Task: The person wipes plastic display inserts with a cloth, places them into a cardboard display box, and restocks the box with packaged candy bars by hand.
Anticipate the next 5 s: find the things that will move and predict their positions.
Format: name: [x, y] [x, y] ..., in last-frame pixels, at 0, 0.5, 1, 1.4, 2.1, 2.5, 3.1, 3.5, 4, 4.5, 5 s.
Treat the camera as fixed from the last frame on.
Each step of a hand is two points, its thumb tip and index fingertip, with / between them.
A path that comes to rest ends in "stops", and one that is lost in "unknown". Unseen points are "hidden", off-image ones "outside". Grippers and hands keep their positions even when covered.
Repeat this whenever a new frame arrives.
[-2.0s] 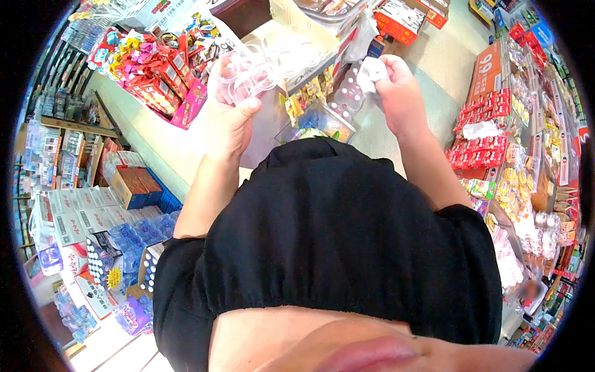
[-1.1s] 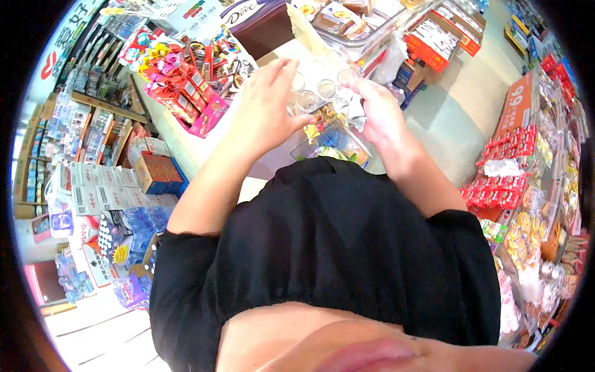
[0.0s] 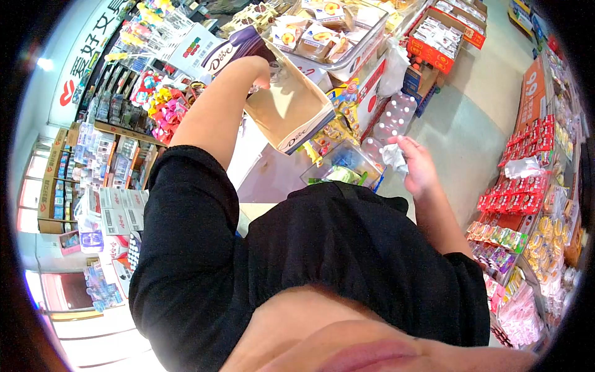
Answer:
clear plastic insert with round holes: [274, 74] [271, 81] [277, 80] [280, 80] [282, 77] [273, 76] [281, 80] [280, 81] [286, 81] [270, 89] [270, 89]
white wiping cloth: [393, 156] [390, 164] [385, 166] [357, 149] hidden hidden hidden hidden hidden [322, 133] [366, 164]
left hand: [265, 89]/[256, 80] [265, 103]/[258, 89] [266, 100]/[266, 90] [266, 103]/[269, 88] [269, 90]/[268, 84] [261, 85]/[261, 69] [272, 93]/[274, 80] [268, 100]/[271, 86] [280, 91]/[279, 75] [235, 192]/[227, 185] [238, 188]/[220, 168]
right hand: [400, 136]/[391, 139] [394, 144]/[386, 146] [388, 146]/[380, 149] [350, 137]/[349, 130] [307, 135]/[311, 127] [308, 135]/[312, 128] [305, 136]/[311, 127] [304, 136]/[310, 129] [304, 130]/[311, 124] [311, 130]/[310, 108] [364, 143]/[359, 141]

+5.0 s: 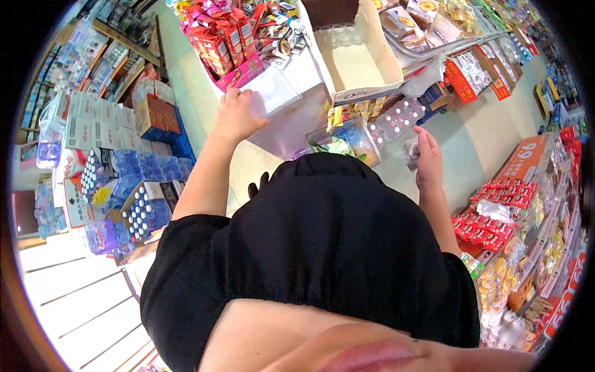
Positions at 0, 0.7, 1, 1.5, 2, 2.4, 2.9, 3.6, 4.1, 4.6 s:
white wiping cloth: [413, 151] [397, 134] [359, 104] [400, 83] [402, 92] [438, 87] [408, 114] [452, 101] [361, 109] [348, 89]
clear rectangular plastic tray insert: [273, 93] [278, 99] [317, 110] [361, 123] [367, 125] [372, 74] [374, 107] [381, 68] [376, 66] [365, 78]
left hand: [263, 122]/[249, 92] [272, 126]/[262, 89] [300, 129]/[302, 88] [329, 143]/[347, 103] [328, 128]/[356, 97] [363, 130]/[374, 108] [361, 137]/[367, 142] [372, 115]/[380, 123] [357, 129]/[365, 130] [345, 135]/[347, 139]
right hand: [421, 133]/[412, 128] [410, 134]/[399, 114] [357, 121]/[350, 83] [393, 85]/[384, 78] [397, 95]/[396, 91] [433, 80]/[435, 71] [393, 119]/[400, 104] [448, 111]/[462, 93] [371, 130]/[361, 106] [353, 117]/[339, 96]

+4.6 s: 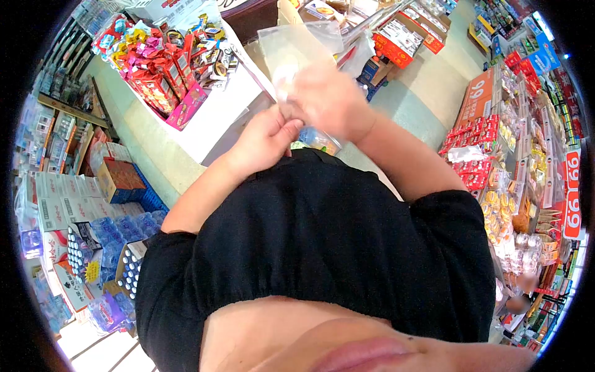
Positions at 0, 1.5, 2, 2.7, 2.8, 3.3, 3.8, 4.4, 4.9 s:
white wiping cloth: [286, 82] [293, 60] [288, 67] [286, 65] [327, 44] [341, 52] [283, 68] [295, 66] [276, 54]
clear rectangular plastic tray insert: [299, 70] [300, 88] [291, 76] [299, 89] [299, 85] [309, 82] [277, 93] [267, 113] [259, 109]
left hand: [298, 126]/[300, 129] [292, 137]/[298, 135] [289, 136]/[292, 134] [297, 144]/[299, 140] [293, 142]/[297, 139] [291, 133]/[299, 137] [284, 104]/[266, 62] [201, 106]/[269, 54] [189, 76]/[268, 46]
right hand: [299, 105]/[280, 90] [301, 75]/[295, 62] [299, 80]/[290, 66] [294, 62]/[297, 53] [326, 43]/[332, 39] [356, 39]/[338, 31] [285, 82]/[288, 69] [300, 66]/[296, 55] [280, 72]/[273, 60]

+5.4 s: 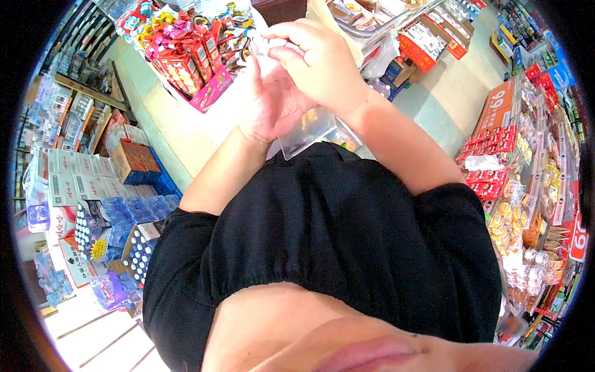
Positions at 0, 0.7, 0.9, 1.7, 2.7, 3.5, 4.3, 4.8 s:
white wiping cloth: [270, 44] [299, 37] [266, 59] [259, 65] [275, 91] [307, 70] [257, 107] [262, 108]
clear rectangular plastic tray insert: [293, 98] [290, 93] [291, 115] [277, 93] [275, 96] [280, 104] [257, 80] [247, 77]
left hand: [241, 53]/[308, 45] [234, 60]/[302, 39] [246, 59]/[301, 47] [238, 48]/[308, 39] [227, 55]/[302, 45] [228, 55]/[308, 50] [197, 52]/[269, 23] [189, 52]/[257, 23]
right hand: [276, 50]/[270, 39] [301, 43]/[298, 39] [270, 72]/[266, 60] [273, 67]/[265, 58] [286, 102]/[282, 95] [311, 83]/[307, 77] [265, 123]/[258, 116] [278, 120]/[268, 115]

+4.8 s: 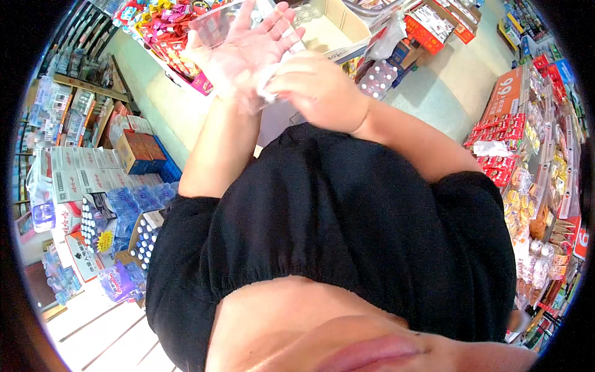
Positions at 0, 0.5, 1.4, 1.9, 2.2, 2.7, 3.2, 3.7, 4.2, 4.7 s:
white wiping cloth: [267, 82] [304, 69] [312, 11] [301, 51] [350, 27] [333, 72] [450, 73] [453, 116] [450, 145] [509, 253]
clear rectangular plastic tray insert: [249, 51] [253, 50] [291, 68] [296, 79] [308, 70] [282, 42] [405, 71] [441, 114] [417, 74] [394, 73]
left hand: [187, 29]/outside [185, 34]/outside [269, 58]/[314, 16] [284, 71]/[317, 36] [265, 80]/[320, 23] [229, 66]/outside [365, 24]/outside [415, 104]/[411, 104] [401, 46]/[399, 53] [383, 52]/[381, 59]
right hand: [284, 94]/[273, 88] [311, 76]/[303, 69] [316, 16]/[304, 5] [317, 43]/[309, 31] [355, 29]/[352, 20] [342, 38]/[325, 38] [442, 84]/[447, 85] [445, 129]/[457, 129] [449, 157]/[448, 156] [514, 250]/[518, 258]

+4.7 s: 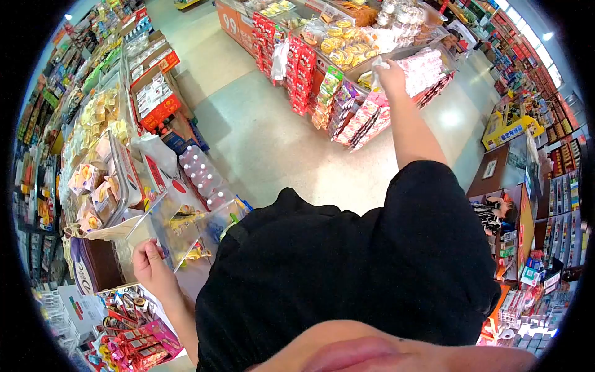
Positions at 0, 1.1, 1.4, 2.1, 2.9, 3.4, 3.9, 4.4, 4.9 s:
white wiping cloth: [377, 73] hidden hidden [227, 173] hidden hidden hidden hidden hidden
clear rectangular plastic tray insert: [165, 232] [131, 263] [128, 269] [124, 260] [82, 261] [95, 261] stops
left hand: [148, 243]/[154, 243] [120, 286]/[122, 275] [123, 295]/[120, 281] [125, 284]/[119, 270] [70, 263]/[67, 259] [74, 257]/[74, 254] [80, 260]/[81, 256] [80, 261]/[79, 257] [85, 260]/[85, 256]
right hand: [374, 67]/[385, 60] [333, 174]/[332, 175] [337, 172]/[337, 174] [226, 171]/[225, 171] [301, 170]/[305, 170] [315, 176]/[317, 177] [303, 173]/[305, 174] [313, 175]/[315, 175] [305, 173]/[307, 173]

